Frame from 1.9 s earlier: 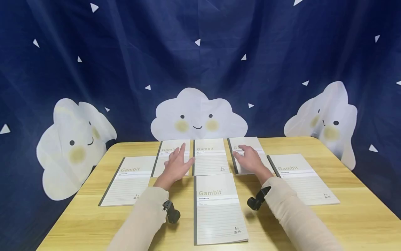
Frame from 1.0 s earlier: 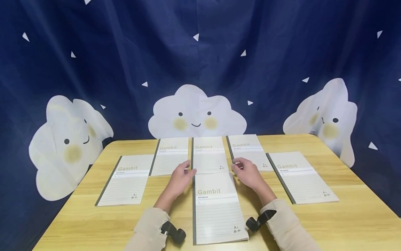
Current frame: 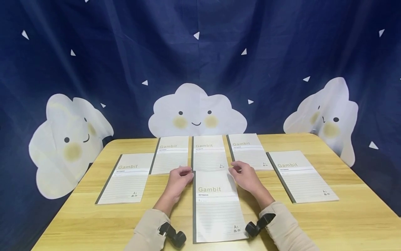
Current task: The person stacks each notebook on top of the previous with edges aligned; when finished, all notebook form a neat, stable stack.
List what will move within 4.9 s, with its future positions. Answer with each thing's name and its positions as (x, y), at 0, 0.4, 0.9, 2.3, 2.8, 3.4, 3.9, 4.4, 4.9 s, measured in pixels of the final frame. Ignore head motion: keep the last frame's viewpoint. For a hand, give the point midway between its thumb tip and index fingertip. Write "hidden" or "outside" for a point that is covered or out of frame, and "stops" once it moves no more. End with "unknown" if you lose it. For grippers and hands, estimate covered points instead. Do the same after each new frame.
white Gambit notebook: (217, 203) (217, 202) (218, 200) (213, 193) (213, 190) (213, 187) (212, 185) (213, 182) (212, 176)

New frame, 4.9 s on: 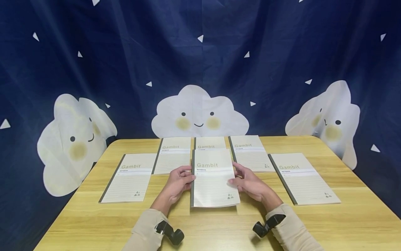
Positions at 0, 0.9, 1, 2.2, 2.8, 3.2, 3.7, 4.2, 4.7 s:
white Gambit notebook: (214, 176) (212, 168) (212, 168) (212, 159) (212, 155) stops
left hand: (193, 173) (192, 169) (191, 169) (190, 164) (193, 161) (191, 162) (193, 162) stops
right hand: (228, 172) (227, 169) (227, 169) (227, 163) (227, 159) (224, 160) stops

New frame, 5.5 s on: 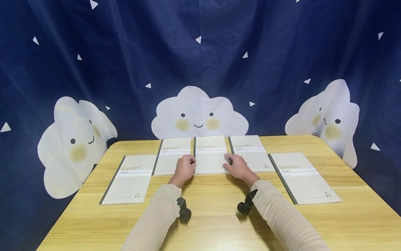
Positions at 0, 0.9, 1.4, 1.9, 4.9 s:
left hand: (194, 163) (195, 164) (209, 161) (239, 169) (293, 188)
right hand: (223, 159) (226, 157) (242, 154) (267, 154) unknown

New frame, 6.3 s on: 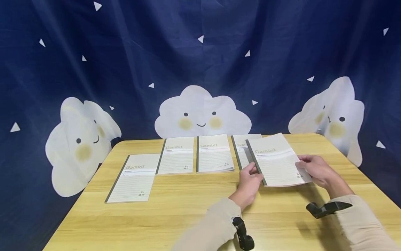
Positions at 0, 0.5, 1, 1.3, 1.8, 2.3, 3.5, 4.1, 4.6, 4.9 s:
white Gambit notebook: (277, 160) (254, 152) (234, 149) (227, 148) (219, 150) (216, 153) stops
left hand: (258, 170) (234, 161) (214, 157) (206, 156) (199, 157) (197, 160) (197, 161) (197, 162) (197, 160) (186, 157)
right hand: (295, 161) (273, 158) (252, 154) (245, 153) (236, 154) (233, 156) (232, 159) (231, 159) (230, 153) (223, 153)

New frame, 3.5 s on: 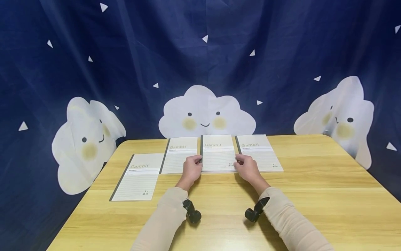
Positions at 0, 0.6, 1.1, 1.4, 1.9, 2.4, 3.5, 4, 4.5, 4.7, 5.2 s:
left hand: (200, 161) (200, 162) (200, 160) (190, 157) (154, 159) (130, 170) (124, 173) (119, 173) (118, 174) (119, 175) (121, 178)
right hand: (236, 159) (235, 159) (233, 154) (227, 154) (205, 162) (177, 175) (151, 178) stops

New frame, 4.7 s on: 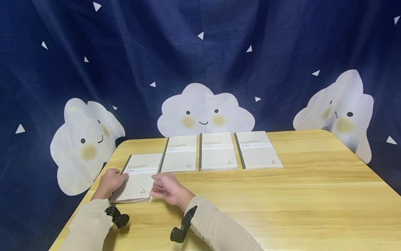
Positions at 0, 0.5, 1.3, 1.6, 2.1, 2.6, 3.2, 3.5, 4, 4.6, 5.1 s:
white Gambit notebook: (136, 176) (136, 177) (137, 177) (137, 175) (138, 173) (152, 166) (177, 156) (190, 152) (206, 147) (214, 147) (217, 150)
left hand: (118, 175) (120, 178) (116, 178) (117, 177) (116, 173) (129, 169) (156, 159) (169, 156) (187, 152) (193, 155) (197, 159)
right hand: (152, 178) (151, 177) (152, 181) (152, 181) (152, 179) (167, 174) (194, 165) (209, 160) (225, 156) (231, 156) (234, 156)

